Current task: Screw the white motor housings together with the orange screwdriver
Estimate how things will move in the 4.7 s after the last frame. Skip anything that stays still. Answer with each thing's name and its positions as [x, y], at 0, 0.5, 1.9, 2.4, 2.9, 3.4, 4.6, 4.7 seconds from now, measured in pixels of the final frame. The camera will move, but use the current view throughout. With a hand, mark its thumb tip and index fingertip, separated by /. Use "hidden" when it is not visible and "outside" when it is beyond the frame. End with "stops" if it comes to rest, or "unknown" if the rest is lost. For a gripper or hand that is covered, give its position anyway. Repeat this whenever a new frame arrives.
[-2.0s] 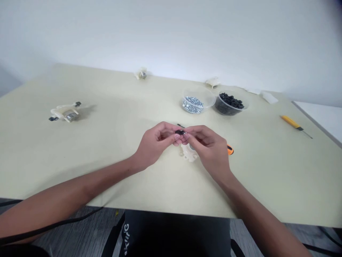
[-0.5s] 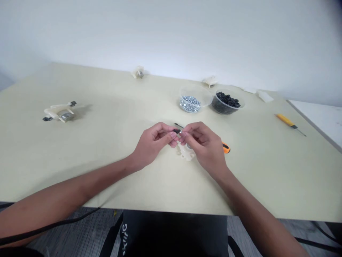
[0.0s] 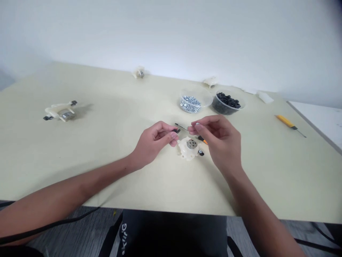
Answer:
small black rubber mount: [176, 131] [177, 132] [178, 134] [177, 133] [178, 135] [179, 136] [177, 139] [178, 139]
small silver screw: [194, 125] [192, 132] [179, 139] [178, 140] [179, 140] [182, 141] stops
left hand: [176, 133]/[176, 132] [177, 135]/[176, 133] [177, 137]/[177, 138] [176, 138]/[183, 127] [178, 138]/[181, 132] [180, 142]/[180, 133] [178, 146]/[178, 140] [179, 146]/[178, 138]
right hand: [198, 126]/[198, 125] [194, 132]/[199, 131] [182, 140]/[182, 134] [179, 142]/[183, 138] [181, 144]/[185, 138] [182, 144]/[186, 139] [181, 146]/[183, 141] [181, 146]/[184, 141]

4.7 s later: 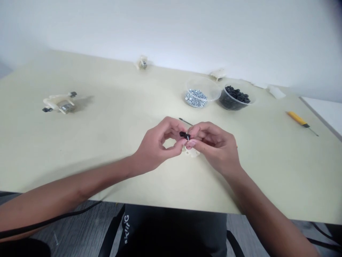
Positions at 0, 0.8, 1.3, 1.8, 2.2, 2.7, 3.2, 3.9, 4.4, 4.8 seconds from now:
left hand: [186, 143]/[185, 134] [180, 147]/[184, 139] [181, 145]/[182, 140] [181, 144]/[181, 137] [182, 147]/[183, 139] [184, 143]/[183, 138] stops

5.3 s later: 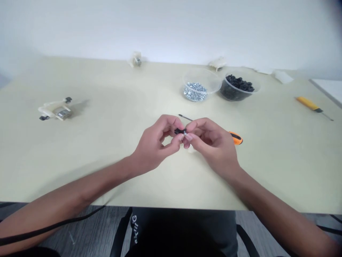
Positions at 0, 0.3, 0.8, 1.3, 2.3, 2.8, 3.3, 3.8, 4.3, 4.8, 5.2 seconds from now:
small black rubber mount: [180, 131] [180, 132] [185, 134] [186, 135] [184, 138] [184, 139] [184, 136] [184, 137] [185, 139] [185, 139] [186, 137]
small silver screw: [185, 133] [185, 136] [188, 137] [189, 138] [187, 141] [187, 141] [187, 139] [186, 141] [188, 143] [187, 143] [189, 140]
left hand: [182, 138]/[181, 130] [183, 138]/[182, 132] [184, 142]/[185, 135] [183, 141]/[184, 135] [182, 143]/[184, 139] [182, 143]/[183, 139] [183, 142]/[183, 137] [181, 143]/[183, 139] [181, 146]/[184, 140] [181, 146]/[183, 141] [185, 142]/[183, 137]
right hand: [186, 136]/[187, 133] [185, 137]/[188, 134] [187, 141]/[192, 138] [190, 142]/[192, 137] [189, 144]/[191, 140] [189, 143]/[191, 140] [188, 141]/[191, 139] [188, 145]/[191, 141] [189, 146]/[192, 141] [189, 146]/[192, 142] [189, 143]/[192, 138]

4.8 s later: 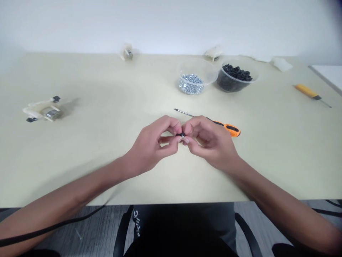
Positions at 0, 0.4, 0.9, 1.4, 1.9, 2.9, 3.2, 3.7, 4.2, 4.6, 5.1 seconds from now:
small black rubber mount: [181, 134] [182, 131] [182, 131] [181, 132] [181, 133] [180, 125] [180, 126] [180, 129] [180, 128] [178, 125] [162, 108]
small silver screw: [183, 138] [185, 135] [185, 134] [183, 136] [182, 135] [182, 129] [182, 127] [182, 130] [182, 129] [181, 125] [166, 108]
left hand: [177, 141]/[179, 136] [181, 137]/[178, 132] [179, 137]/[180, 132] [178, 138]/[179, 133] [178, 139]/[178, 134] [180, 129]/[179, 125] [183, 129]/[181, 125] [182, 131]/[178, 127] [182, 131]/[179, 129] [181, 128]/[178, 126] [164, 110]/[165, 109]
right hand: [185, 141]/[188, 136] [186, 138]/[188, 133] [186, 137]/[187, 133] [185, 138]/[186, 133] [186, 138]/[185, 133] [188, 133]/[180, 131] [188, 129]/[183, 129] [188, 131]/[184, 133] [187, 130]/[185, 131] [185, 127]/[184, 124] [224, 133]/[225, 124]

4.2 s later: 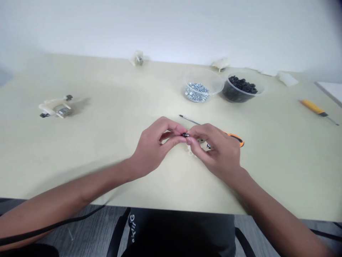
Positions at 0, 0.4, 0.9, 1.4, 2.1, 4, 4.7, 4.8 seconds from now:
small black rubber mount: [184, 135] [183, 131] [168, 114] [169, 114] [169, 114] [172, 118] stops
small silver screw: [186, 136] [186, 132] [172, 114] [172, 115] [172, 116] [175, 119] stops
orange and black screwdriver: [230, 136] [230, 136] [216, 132] [215, 131] [215, 131] [220, 131] stops
left hand: [186, 138]/[183, 135] [186, 135]/[183, 133] [170, 116]/[171, 115] [170, 115]/[170, 115] [169, 115]/[171, 115] [174, 119]/[174, 120] stops
right hand: [191, 138]/[190, 138] [189, 134]/[189, 131] [227, 143]/[228, 134] [226, 138]/[225, 134] [227, 137]/[224, 134] [230, 135]/[231, 131] stops

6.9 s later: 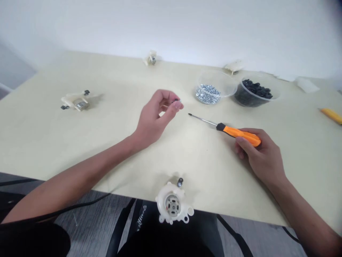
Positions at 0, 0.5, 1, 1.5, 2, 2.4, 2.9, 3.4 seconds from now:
small black rubber mount: [176, 101] [180, 215] [204, 182] [235, 137] [241, 134] [212, 127] [206, 135] [207, 139]
small silver screw: [180, 101] [185, 218] [207, 185] [236, 141] [242, 138] [214, 130] [206, 138] [207, 143]
orange and black screwdriver: [226, 129] [224, 129] [230, 129] [256, 147] stops
white motor housing: [173, 203] [179, 209] [206, 131] [208, 128] [211, 125] [213, 122] stops
left hand: [177, 106]/[176, 104] [180, 213]/[184, 214] [208, 119]/[209, 119] [233, 137]/[230, 136] [240, 138]/[235, 133] [210, 131]/[211, 127] [201, 139]/[203, 134] [200, 143]/[206, 139]
right hand: [236, 137]/[237, 133] [237, 138]/[237, 134] [241, 140]/[240, 135] [239, 144]/[238, 140] [246, 143]/[246, 137] [216, 132]/[217, 129] [209, 140]/[210, 137] [208, 146]/[211, 142]

